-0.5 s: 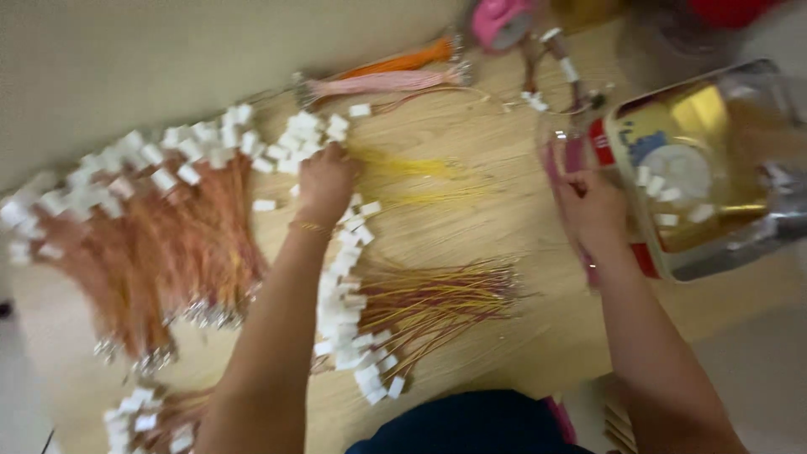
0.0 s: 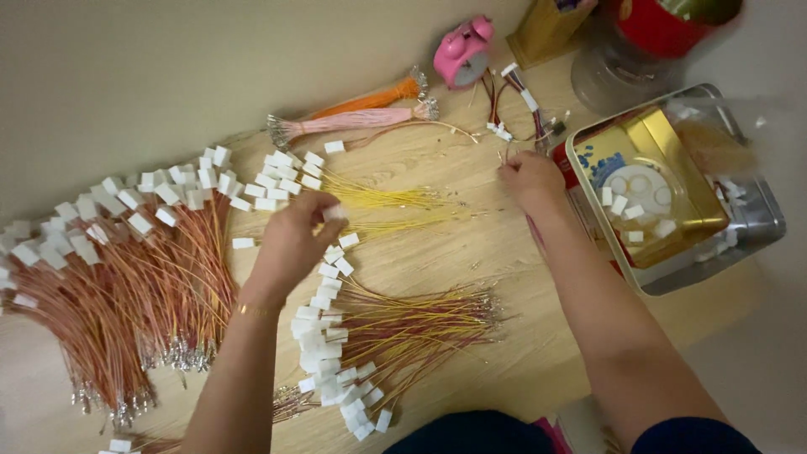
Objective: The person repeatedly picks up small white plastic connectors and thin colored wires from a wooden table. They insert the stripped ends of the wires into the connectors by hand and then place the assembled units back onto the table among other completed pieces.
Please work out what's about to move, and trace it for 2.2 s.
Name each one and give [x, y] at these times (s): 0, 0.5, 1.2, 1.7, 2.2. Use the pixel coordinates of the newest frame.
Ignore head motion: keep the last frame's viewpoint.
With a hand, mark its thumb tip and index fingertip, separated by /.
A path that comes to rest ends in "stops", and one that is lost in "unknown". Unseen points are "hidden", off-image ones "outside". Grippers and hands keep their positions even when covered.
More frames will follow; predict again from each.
white connector with yellow wire: [334, 213] [317, 274] [316, 317] [318, 325] [323, 319]
thin purple wire: hidden [535, 222] [388, 330] [386, 339] [391, 335]
left hand: [341, 228]/[335, 205] [326, 286]/[316, 257] [303, 330]/[306, 297] [304, 335]/[314, 302] [309, 331]/[322, 297]
right hand: [504, 168]/[507, 167] [510, 173]/[513, 169] [355, 324]/[350, 322] [350, 329]/[345, 330] [350, 328]/[355, 328]

